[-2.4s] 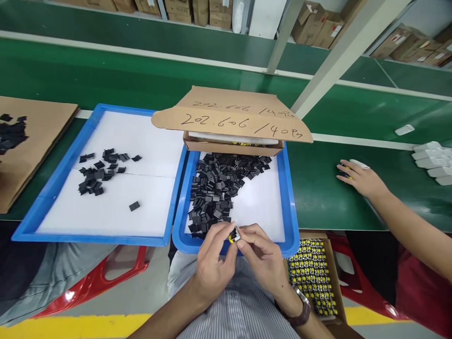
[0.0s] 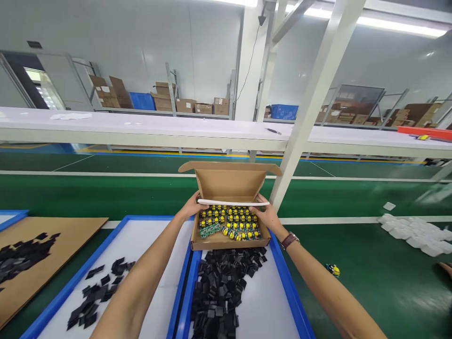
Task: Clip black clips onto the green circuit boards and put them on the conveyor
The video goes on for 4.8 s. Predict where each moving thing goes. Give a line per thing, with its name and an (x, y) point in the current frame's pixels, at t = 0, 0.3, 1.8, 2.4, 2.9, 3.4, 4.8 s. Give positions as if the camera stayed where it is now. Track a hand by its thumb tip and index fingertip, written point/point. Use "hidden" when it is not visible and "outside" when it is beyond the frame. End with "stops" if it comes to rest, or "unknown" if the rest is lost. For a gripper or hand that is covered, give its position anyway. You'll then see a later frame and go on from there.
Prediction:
cardboard box with handwritten lid: (230, 209) (232, 203) (325, 272) (301, 277) (213, 186) (250, 248) (244, 337)
white foam sheet: (232, 202) (237, 197) hidden hidden (320, 260) (234, 313) hidden
left hand: (208, 197)/(208, 194) (208, 194)/(207, 192) (231, 216)/(236, 215) (207, 206)/(209, 202) (171, 186)/(163, 189) (184, 224)/(178, 218) (195, 243)/(189, 222)

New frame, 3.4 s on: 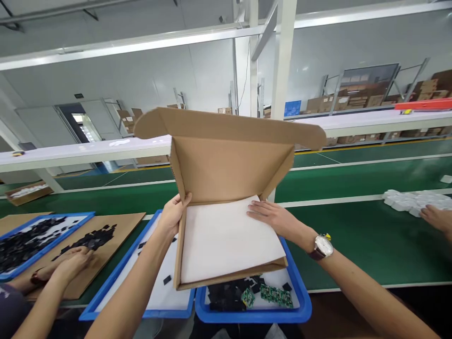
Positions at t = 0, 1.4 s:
cardboard box with handwritten lid: (230, 198) (229, 245)
left hand: (194, 193)/(192, 194) (204, 209)/(200, 200)
right hand: (264, 216)/(247, 213) (280, 217)/(267, 214)

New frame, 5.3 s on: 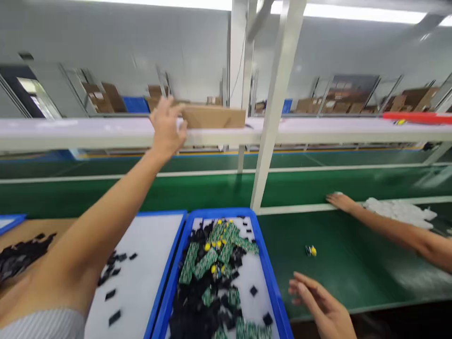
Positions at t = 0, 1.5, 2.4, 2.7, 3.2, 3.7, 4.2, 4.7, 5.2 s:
green circuit board strip: (253, 331) (221, 291) (239, 321) (232, 311) (246, 328) (223, 335) hidden hidden hidden
left hand: (187, 122)/(185, 113) (217, 285)/(228, 290) (241, 328)/(243, 308) (236, 318)/(240, 296) (245, 331)/(250, 305) (224, 331)/(225, 311) (258, 317)/(258, 289) (234, 303)/(251, 291) (238, 301)/(251, 293)

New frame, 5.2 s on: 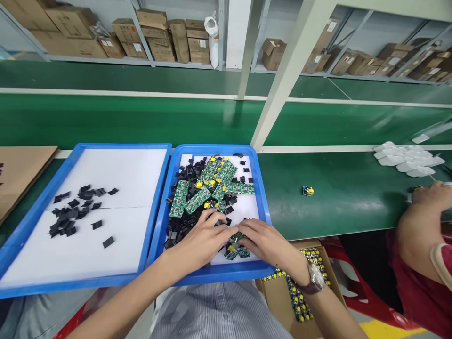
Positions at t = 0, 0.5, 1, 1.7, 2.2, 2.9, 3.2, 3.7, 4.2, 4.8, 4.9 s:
green circuit board strip: (240, 188) (240, 188) (240, 188) (240, 188) (240, 188) (240, 188) (237, 190) (229, 204) (238, 214) (237, 221) (235, 224)
left hand: (225, 237)/(240, 230) (241, 231)/(248, 233) (248, 228)/(250, 235) (223, 240)/(229, 238) (209, 242)/(210, 242) (206, 216)/(212, 208) (210, 213)/(212, 208) (229, 212)/(226, 186) (228, 226)/(234, 212) (231, 232)/(234, 215) (230, 232)/(233, 218)
right hand: (243, 239)/(236, 230) (256, 241)/(250, 225) (262, 250)/(249, 249) (244, 244)/(238, 234) (233, 248)/(229, 233) (236, 223)/(228, 214) (247, 200)/(243, 190) (246, 206)/(236, 196) (244, 217)/(243, 206) (240, 227)/(235, 218) (241, 226)/(237, 218)

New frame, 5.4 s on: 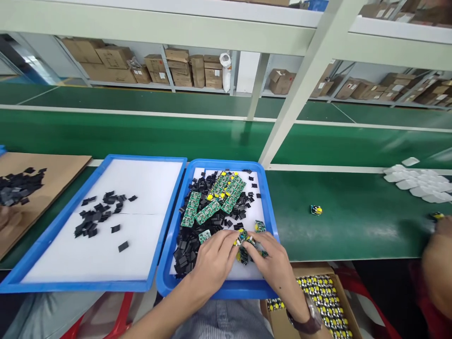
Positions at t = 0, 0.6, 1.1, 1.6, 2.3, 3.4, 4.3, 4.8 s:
green circuit board strip: hidden (221, 203) (236, 219) (245, 220) (244, 226) (240, 223) hidden hidden
green circuit board strip: (208, 212) (208, 212) (208, 212) (208, 212) (208, 212) hidden (220, 205) (225, 188)
left hand: (236, 246)/(242, 235) (215, 214)/(215, 202) (238, 221)/(247, 214) (241, 224)/(250, 215) (234, 229)/(240, 217) (234, 225)/(240, 213) (212, 213)/(212, 202) (218, 192)/(224, 188)
right hand: (248, 244)/(245, 235) (226, 197)/(230, 172) (250, 220)/(242, 210) (253, 223)/(246, 213) (252, 226)/(245, 217) (241, 231)/(238, 212) (222, 198)/(224, 183) (222, 200)/(228, 170)

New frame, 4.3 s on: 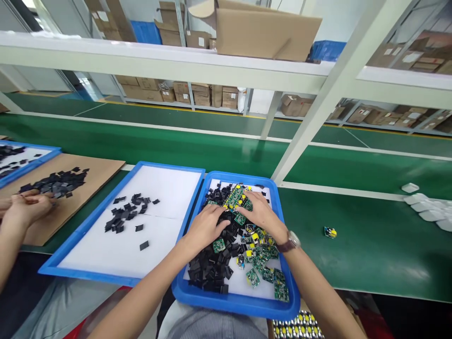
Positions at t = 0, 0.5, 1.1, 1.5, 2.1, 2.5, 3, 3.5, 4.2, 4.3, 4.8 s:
green circuit board strip: (235, 215) (242, 198) (255, 237) (259, 235) hidden hidden hidden hidden hidden hidden hidden
green circuit board strip: (249, 206) (249, 206) (249, 206) (249, 206) (244, 209) (253, 218) (262, 234) hidden hidden hidden hidden
left hand: (229, 221)/(229, 211) (236, 201)/(241, 198) (252, 243)/(261, 234) (255, 245)/(258, 235) (241, 224)/(240, 214) (252, 214)/(254, 207) (253, 236)/(255, 226) (240, 217)/(243, 205) (257, 261)/(262, 248) (257, 258)/(261, 246) (221, 250)/(226, 237)
right hand: (238, 208)/(240, 194) (241, 209)/(247, 182) (265, 245)/(261, 224) (262, 245)/(259, 236) (249, 198)/(252, 192) (265, 208)/(264, 195) (263, 239)/(260, 227) (267, 255)/(263, 244) (265, 259)/(262, 249) (266, 257)/(263, 247) (261, 236)/(255, 223)

